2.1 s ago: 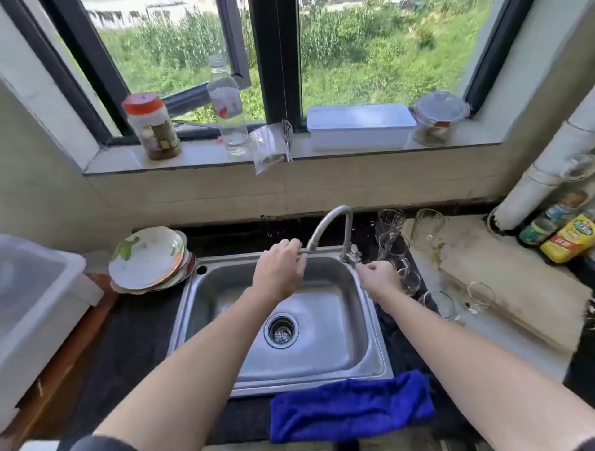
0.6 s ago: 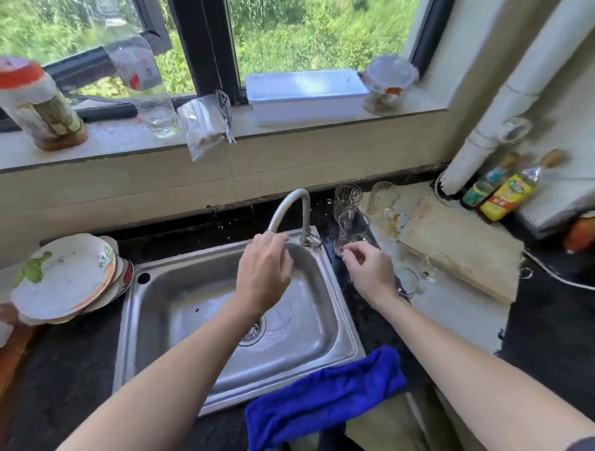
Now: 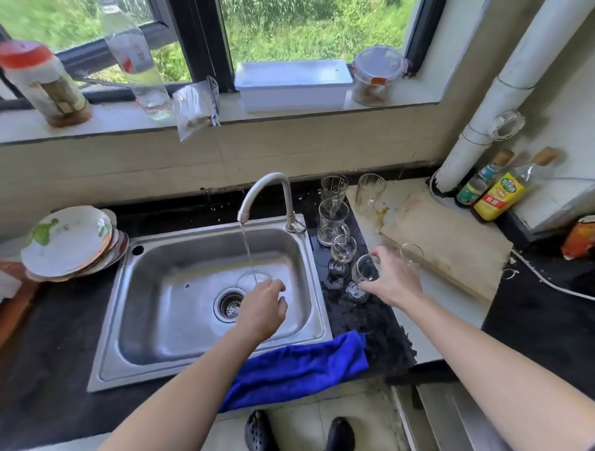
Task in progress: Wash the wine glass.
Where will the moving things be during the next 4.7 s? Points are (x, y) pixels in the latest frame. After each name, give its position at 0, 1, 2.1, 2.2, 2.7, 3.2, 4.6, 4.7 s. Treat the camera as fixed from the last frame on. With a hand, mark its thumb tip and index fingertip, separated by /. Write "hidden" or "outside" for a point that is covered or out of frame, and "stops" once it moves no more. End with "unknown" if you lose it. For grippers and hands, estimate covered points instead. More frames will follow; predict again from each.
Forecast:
clear wine glass: (365, 272) (229, 263) (229, 253) (227, 251) (234, 251) (239, 247) (240, 236) (242, 237)
left hand: (281, 294)/(282, 285) (220, 291)/(219, 289) (213, 276)/(215, 276) (213, 279)/(218, 282) (217, 275)/(222, 277) (215, 270)/(217, 276) (230, 245)/(239, 243) (226, 238)/(233, 237)
right hand: (358, 286)/(369, 255) (218, 256)/(242, 257) (219, 244)/(227, 234) (226, 253)/(224, 232) (227, 243)/(238, 236) (235, 231)/(243, 233) (246, 247)/(240, 243) (247, 250)/(238, 244)

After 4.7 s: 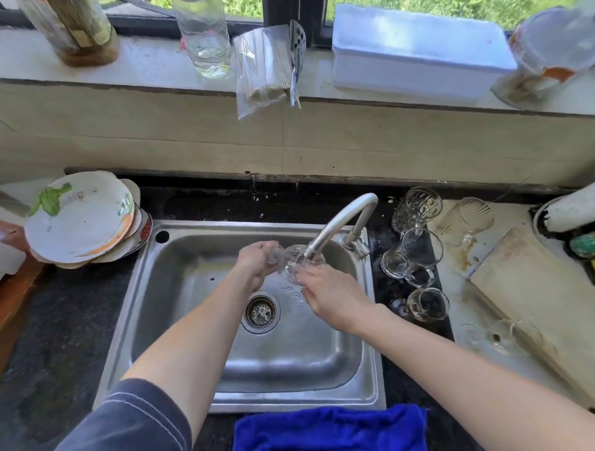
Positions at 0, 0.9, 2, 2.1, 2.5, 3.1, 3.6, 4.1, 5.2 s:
clear wine glass: (297, 262) (286, 277) (287, 285) (289, 284) (302, 281) (298, 273) (294, 272) (297, 256) (297, 275)
left hand: (271, 248)/(280, 247) (265, 268)/(270, 268) (268, 285)/(266, 288) (272, 291)/(269, 295) (269, 280)/(269, 276) (269, 278)/(274, 277) (256, 270)/(259, 269) (263, 233)/(256, 233) (256, 263)/(255, 268)
right hand: (304, 286)/(290, 271) (310, 295)/(298, 292) (314, 298)/(303, 298) (316, 293)/(307, 293) (304, 275)/(308, 270) (292, 296)/(274, 279) (301, 291)/(295, 291) (288, 268)/(294, 251) (303, 253)/(308, 275)

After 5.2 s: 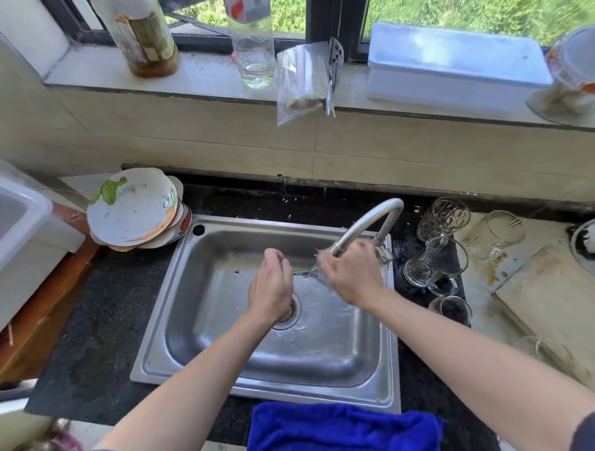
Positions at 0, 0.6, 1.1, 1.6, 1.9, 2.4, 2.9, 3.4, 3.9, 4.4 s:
clear wine glass: (321, 272) (317, 274) (328, 266) (328, 255) (334, 261) (321, 264) (319, 267) (352, 271) (347, 279) (351, 270)
left hand: (284, 257)/(283, 262) (283, 255)/(279, 250) (284, 277)/(288, 277) (280, 266)/(283, 269) (290, 257)/(289, 259) (280, 265)/(274, 264) (272, 270)/(274, 277) (342, 263)/(325, 260) (326, 264)/(322, 262) (317, 250)/(324, 258)
right hand: (328, 252)/(331, 273) (310, 259)/(316, 273) (352, 229)/(329, 239) (364, 237)/(333, 236) (375, 246)/(335, 240) (351, 223)/(345, 229) (320, 239)/(321, 252) (343, 284)/(353, 254) (338, 297)/(346, 264) (347, 300)/(348, 263)

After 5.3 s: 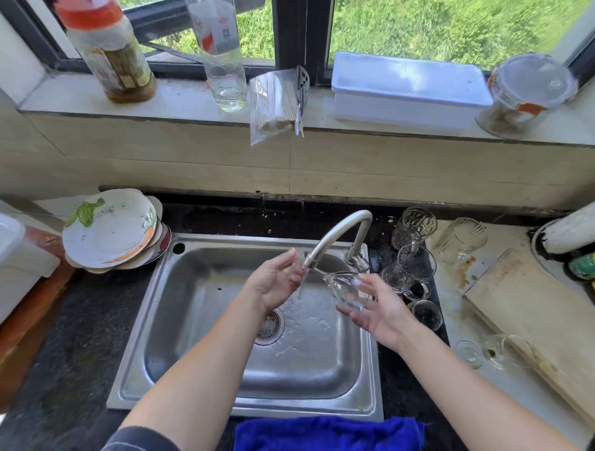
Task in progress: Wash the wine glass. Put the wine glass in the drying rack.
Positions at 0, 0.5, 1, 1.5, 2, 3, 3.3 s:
clear wine glass: (344, 287) (332, 316) (335, 307) (300, 304) (350, 318) hidden hidden
left hand: (302, 256)/(305, 258) (331, 269)/(323, 273) (306, 270)/(315, 261) (233, 282)/(237, 279) (285, 297)/(288, 300) outside unknown
right hand: (355, 279)/(349, 286) (335, 305)/(324, 328) (322, 306)/(320, 286) (281, 275)/(283, 289) (332, 299)/(324, 312) unknown

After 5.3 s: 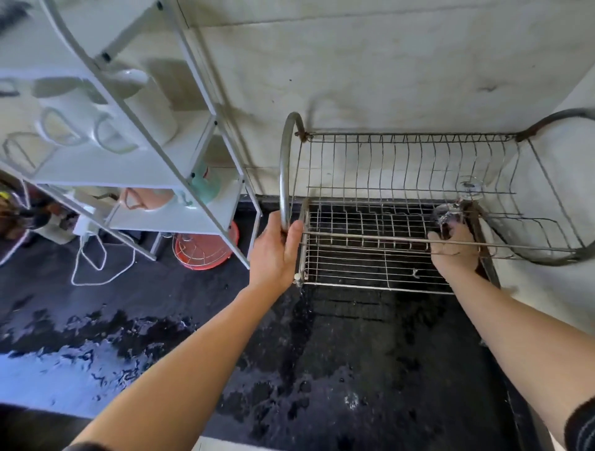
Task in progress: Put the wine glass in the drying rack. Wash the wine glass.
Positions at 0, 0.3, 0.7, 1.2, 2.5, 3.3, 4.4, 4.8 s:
clear wine glass: (448, 223) (434, 233) hidden hidden hidden hidden hidden hidden
left hand: (300, 219)/(291, 229) (205, 296)/(204, 295) outside outside outside outside outside outside
right hand: (426, 231)/(442, 229) (336, 279)/(336, 281) (118, 329)/(128, 327) outside outside outside outside outside

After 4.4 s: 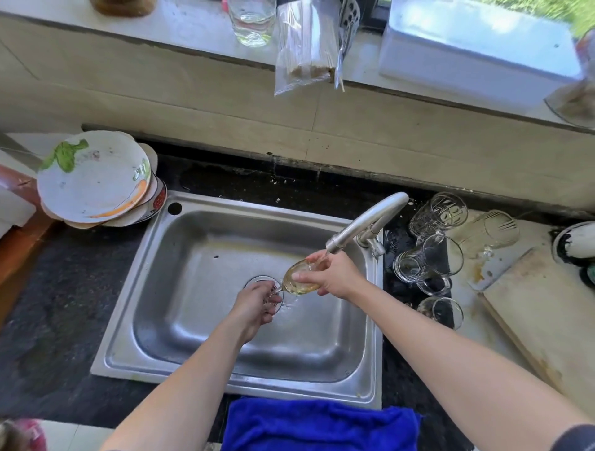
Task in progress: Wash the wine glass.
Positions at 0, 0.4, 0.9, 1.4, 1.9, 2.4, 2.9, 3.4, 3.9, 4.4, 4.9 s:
clear wine glass: (303, 277) (301, 276) (302, 271) (302, 272) (307, 259) (309, 263) (299, 269) (303, 262) (301, 278) (312, 266) (314, 268)
left hand: (274, 287)/(279, 288) (271, 287)/(275, 287) (270, 286)/(276, 295) (259, 250)/(260, 260) (282, 265)/(283, 268) (292, 256)/(298, 250) (279, 259)/(284, 255) (279, 252)/(284, 259) (288, 279)/(282, 279) (294, 277)/(301, 273) (284, 278)/(292, 270)
right hand: (293, 276)/(305, 261) (290, 273)/(300, 259) (296, 282)/(300, 254) (308, 272)/(316, 256) (317, 274)/(318, 274) (320, 288)/(310, 270) (318, 294)/(305, 275) (305, 287)/(303, 279) (321, 295)/(307, 277) (304, 267)/(307, 289) (312, 286)/(295, 271)

